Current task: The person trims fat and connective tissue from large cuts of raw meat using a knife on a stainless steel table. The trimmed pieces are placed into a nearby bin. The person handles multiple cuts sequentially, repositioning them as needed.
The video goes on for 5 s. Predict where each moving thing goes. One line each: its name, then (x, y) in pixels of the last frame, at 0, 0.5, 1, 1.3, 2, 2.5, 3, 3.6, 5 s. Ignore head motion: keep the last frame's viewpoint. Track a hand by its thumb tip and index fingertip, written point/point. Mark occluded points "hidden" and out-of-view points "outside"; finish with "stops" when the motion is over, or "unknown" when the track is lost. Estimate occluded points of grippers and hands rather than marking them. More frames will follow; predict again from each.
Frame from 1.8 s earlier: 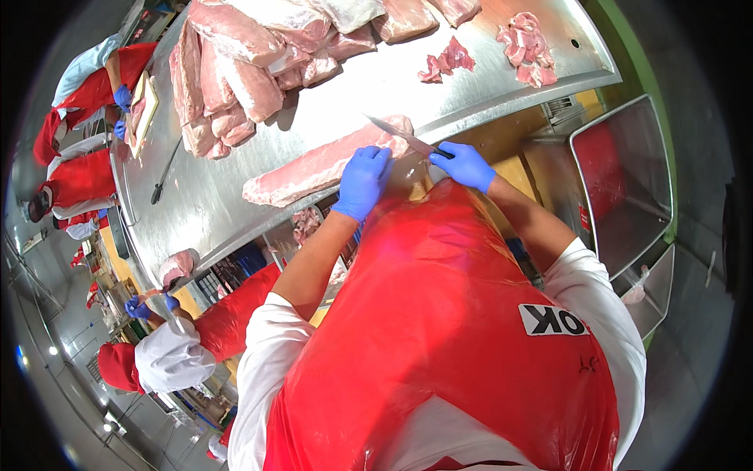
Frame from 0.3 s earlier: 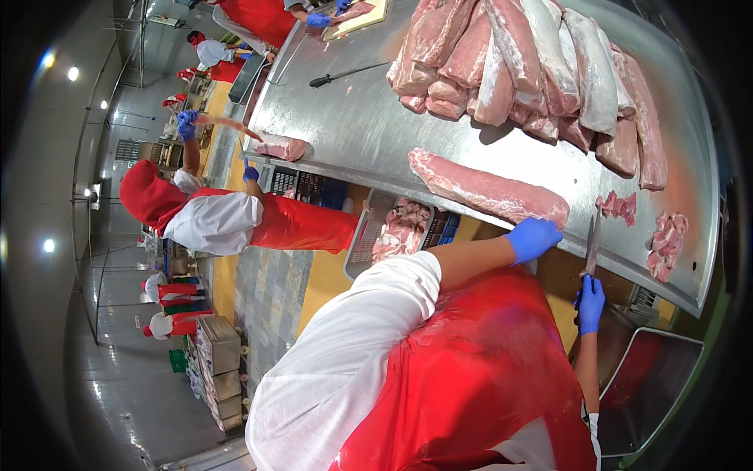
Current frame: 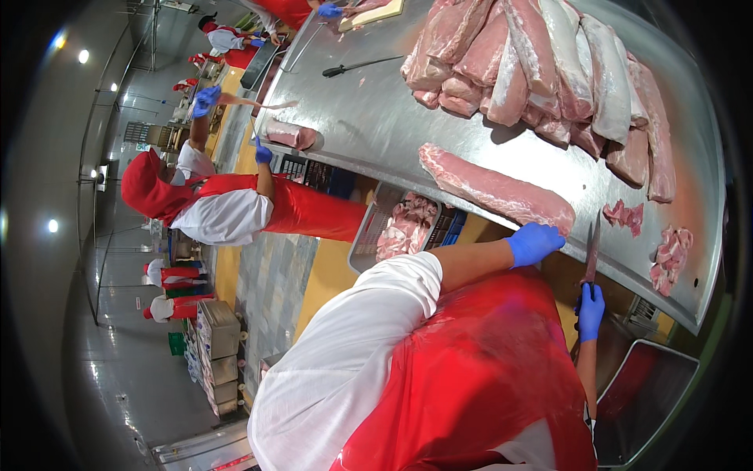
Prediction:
black-handled knife: (589, 271) (568, 257) (558, 255) (560, 280) (570, 280) (563, 274) (559, 266) (556, 274) (549, 263)
long pork loin: (497, 191) (500, 195) (508, 198) (511, 200) (530, 215) (527, 211) (517, 206) stops
left hand: (550, 247)/(555, 245) (538, 249)/(546, 243) (539, 250)/(551, 247) (543, 257)/(552, 253) (576, 236)/(574, 234) (578, 235)/(577, 232) (579, 242)/(577, 238) (581, 240)/(580, 239) (588, 240)/(583, 239)
right hand: (585, 284)/(581, 289) (570, 285)/(572, 285) (563, 282)/(567, 283) (563, 300)/(565, 301) (568, 281)/(563, 293) (562, 272)/(555, 286) (557, 262)/(551, 272) (552, 279)/(549, 291) (547, 269)/(544, 280)

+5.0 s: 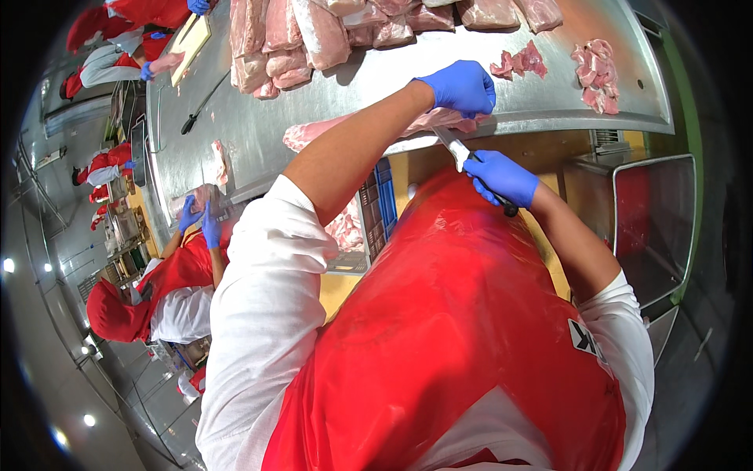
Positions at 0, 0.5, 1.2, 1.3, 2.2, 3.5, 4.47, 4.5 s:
black-handled knife: (464, 158) (461, 160) (447, 154) (438, 152) (428, 149) (405, 163) (360, 161) (358, 161)
long strip of fatty meat trim: hidden hidden hidden hidden (445, 123) (404, 124) (341, 150) (336, 150)
left hand: (488, 111)/(483, 113) (490, 115)/(486, 117) (490, 117)/(486, 120) (488, 114)/(484, 119) (481, 112)/(482, 114) (465, 95)/(467, 97) (398, 104)/(413, 103) (391, 103)/(406, 102)
right hand: (466, 165)/(471, 178) (464, 169)/(470, 181) (445, 159)/(453, 168) (437, 156)/(445, 164) (434, 155)/(445, 164) (406, 165)/(419, 175) (358, 160)/(369, 172) (357, 159)/(368, 172)

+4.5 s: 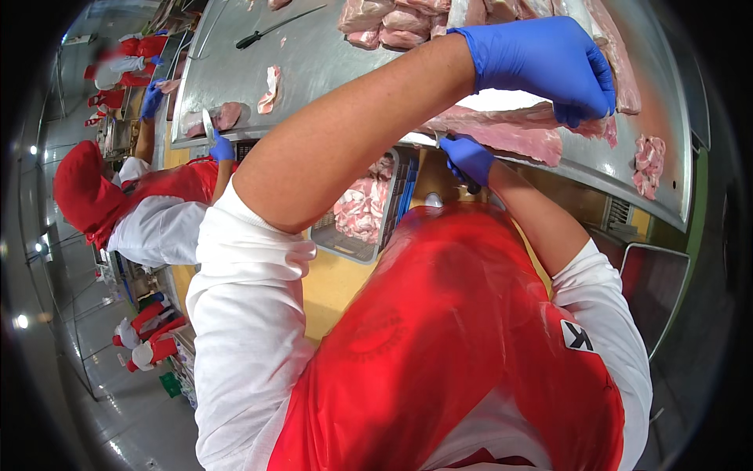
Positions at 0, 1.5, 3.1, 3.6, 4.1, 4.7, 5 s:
black-handled knife: (440, 142) (409, 137) (399, 145) (438, 125) (500, 122) (505, 125) (510, 127)
long strip of fatty meat trim: (512, 117) (469, 44) hidden (591, 9) (633, 149) (620, 142) (620, 142)
left hand: (599, 112)/(596, 117) outside unknown
right hand: (441, 140)/(444, 157) (409, 148)/(413, 161) (411, 159)/(422, 162) (454, 142)/(457, 142) (512, 145)/(512, 150) (516, 146)/(521, 155) (520, 148)/(522, 155)

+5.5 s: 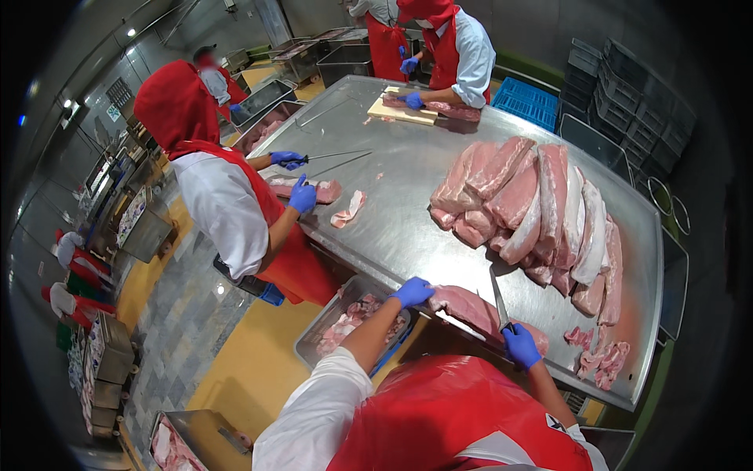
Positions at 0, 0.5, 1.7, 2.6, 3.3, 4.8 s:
black-handled knife: (502, 311) (529, 321) (485, 299) (458, 289) (462, 294) (453, 300)
left hand: (431, 292)/(430, 293) (424, 290)/(417, 294) (434, 290)/(431, 300) (416, 306)/(416, 311) (424, 306)/(421, 307) (422, 295)/(423, 295)
right hand: (504, 331)/(503, 333) (527, 335)/(526, 341) (498, 312)/(506, 312) (471, 293)/(480, 290) stops

